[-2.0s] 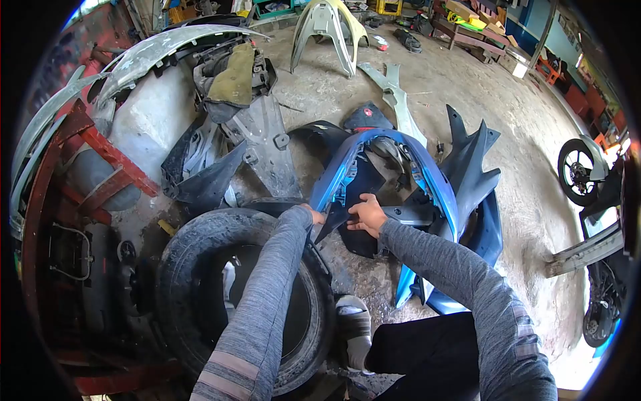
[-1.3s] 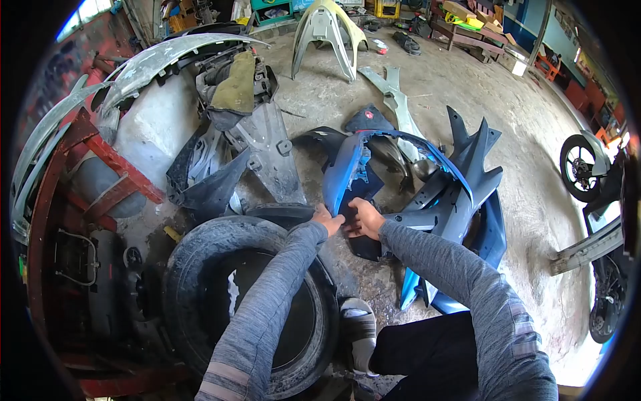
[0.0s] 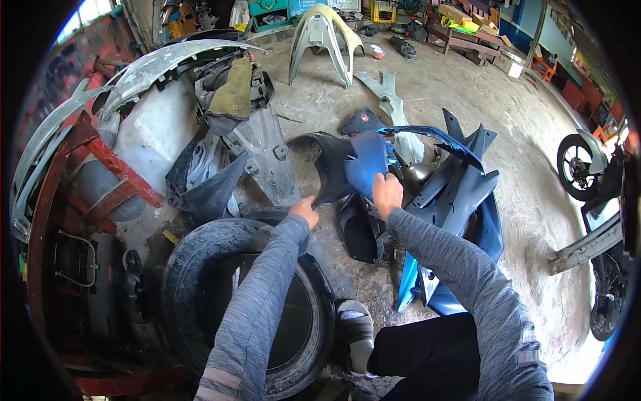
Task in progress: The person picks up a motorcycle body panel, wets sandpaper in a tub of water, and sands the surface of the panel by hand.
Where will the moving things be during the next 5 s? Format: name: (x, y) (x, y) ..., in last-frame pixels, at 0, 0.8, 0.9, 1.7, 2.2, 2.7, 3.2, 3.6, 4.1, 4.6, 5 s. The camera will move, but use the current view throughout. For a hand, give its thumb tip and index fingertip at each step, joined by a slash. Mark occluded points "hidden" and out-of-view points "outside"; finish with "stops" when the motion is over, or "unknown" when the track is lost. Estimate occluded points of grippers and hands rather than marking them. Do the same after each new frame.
dark navy motorcycle side panel: (334, 165) (321, 155) (323, 152) (289, 183) (244, 252) (204, 277) (198, 283) (213, 282) (206, 285) (201, 282) (194, 283)
left hand: (313, 209)/(313, 193) (289, 200)/(293, 182) (290, 200)/(294, 183) (215, 265)/(226, 232) (167, 319)/(174, 290) (151, 315)/(153, 295) (141, 315)/(143, 296) (150, 312)/(154, 292) (167, 323)/(167, 293) (221, 326)/(203, 282) (221, 329)/(201, 280)
right hand: (379, 172)/(381, 179) (392, 199)/(399, 202) (388, 203)/(397, 204) (327, 178)/(326, 174) (266, 273)/(280, 283) (235, 282)/(249, 295) (216, 299)/(230, 311) (231, 302)/(243, 312) (231, 294)/(243, 305) (220, 294)/(231, 300) (276, 303)/(275, 296)

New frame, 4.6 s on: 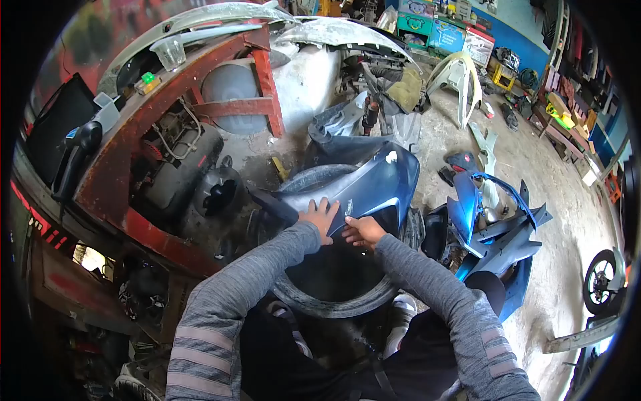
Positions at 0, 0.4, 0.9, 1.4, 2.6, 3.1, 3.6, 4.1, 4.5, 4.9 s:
dark navy motorcycle side panel: (349, 195) (345, 190) (347, 191) (350, 182) (336, 215) (329, 215) (319, 212) (319, 212) (319, 212) (338, 214)
small piece of sandpaper: hidden hidden (355, 243) (358, 223) (350, 269) (346, 244) (347, 222) (342, 212) (352, 211) (341, 257)
left hand: (326, 242)/(336, 201) (327, 243)/(336, 198) (325, 239)/(336, 197) (330, 214)/(337, 194) (307, 255)/(329, 237) (313, 249)/(325, 210) (339, 214)/(343, 208) (337, 213)/(338, 207) (341, 237)/(350, 219) (316, 254)/(328, 204)
right hand: (345, 216)/(344, 227) (364, 251)/(364, 247) (355, 233)/(350, 231) (361, 197)/(357, 204) (343, 241)/(341, 249) (354, 237)/(349, 228) (350, 213)/(346, 207) (351, 205)/(353, 197) (349, 219)/(349, 208) (347, 257)/(338, 254)

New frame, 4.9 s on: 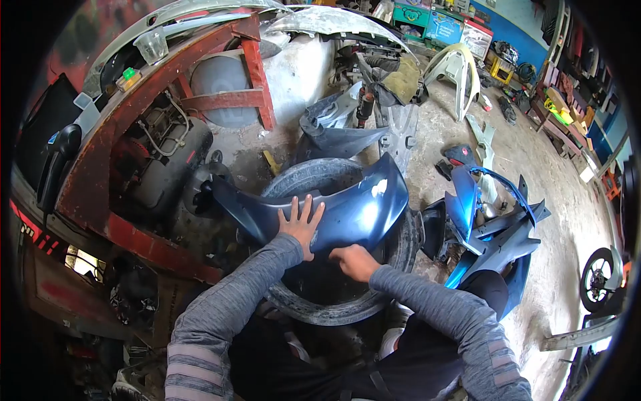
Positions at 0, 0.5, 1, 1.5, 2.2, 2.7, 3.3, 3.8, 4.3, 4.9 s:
dark navy motorcycle side panel: (330, 216) (324, 204) (315, 203) (315, 193) (318, 192) (320, 192) (320, 190) (324, 191) stops
small piece of sandpaper: (335, 260) (330, 240) (325, 219) (333, 204) (331, 210) (344, 203) (344, 207) (355, 197) (347, 207) (355, 200)
left hand: (308, 255)/(321, 202) (318, 240)/(326, 200) (300, 237)/(312, 201) (302, 222)/(257, 195) (308, 215)/(306, 214) (313, 223)/(312, 222) (317, 226)/(316, 225) (319, 227)/(318, 227) (317, 224)/(315, 225) (320, 224)/(317, 222)
right hand: (341, 257)/(332, 254) (348, 261)/(349, 257) (334, 226)/(327, 216) (335, 223)/(327, 208) (335, 227)/(327, 212) (344, 224)/(338, 207) (345, 225)/(339, 208) (352, 211)/(349, 195) (347, 226)/(341, 209) (347, 225)/(343, 206)

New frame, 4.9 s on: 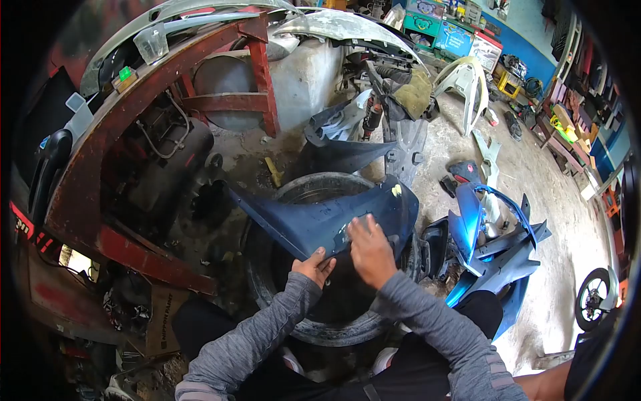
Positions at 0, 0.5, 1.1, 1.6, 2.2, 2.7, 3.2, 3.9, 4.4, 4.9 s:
small piece of sandpaper: (361, 223) (345, 238) (357, 226) (345, 239) (347, 236) (349, 233) (364, 223) (354, 232) (350, 231) (358, 228)
right hand: (350, 248)/(347, 228) (342, 257)/(335, 239) (353, 246)/(350, 225) (342, 261)/(338, 241) (345, 257)/(342, 236) (345, 254)/(341, 236) (356, 242)/(353, 224) (349, 255)/(344, 236) (346, 255)/(342, 236) (351, 253)/(347, 232)

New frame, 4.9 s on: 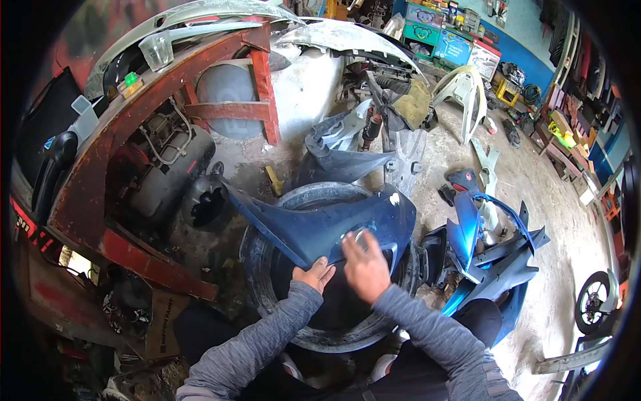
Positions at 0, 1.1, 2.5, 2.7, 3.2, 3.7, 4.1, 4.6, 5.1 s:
small piece of sandpaper: (358, 237) (354, 231) hidden (346, 246) (346, 245) (348, 245) (349, 245) stops
left hand: (322, 257)/(319, 251) (323, 263)/(317, 264) (309, 232)/(307, 223) (310, 233)/(308, 223) (310, 234)/(306, 225) (310, 236)/(304, 225) (322, 253)/(315, 250) (335, 294)/(331, 285) (311, 263)/(298, 266)

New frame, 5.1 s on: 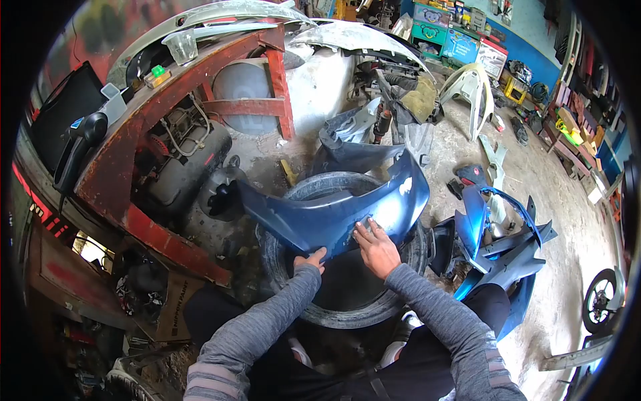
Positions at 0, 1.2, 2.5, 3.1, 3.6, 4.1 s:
dark navy motorcycle side panel: (340, 220) (344, 215) (348, 207) (348, 204) stops
small piece of sandpaper: (365, 227) (372, 215) (363, 219) (350, 220) (369, 205) (376, 203)
left hand: (325, 246)/(311, 250) (329, 238)/(329, 236) (314, 221)/(327, 221) (318, 211)/(344, 209) (317, 209)/(341, 208) (324, 213)/(331, 215)
right hand: (363, 247)/(356, 230) (368, 234)/(365, 215) (361, 238)/(358, 221) (348, 245)/(341, 223) (364, 230)/(360, 209) (370, 223)/(369, 202)

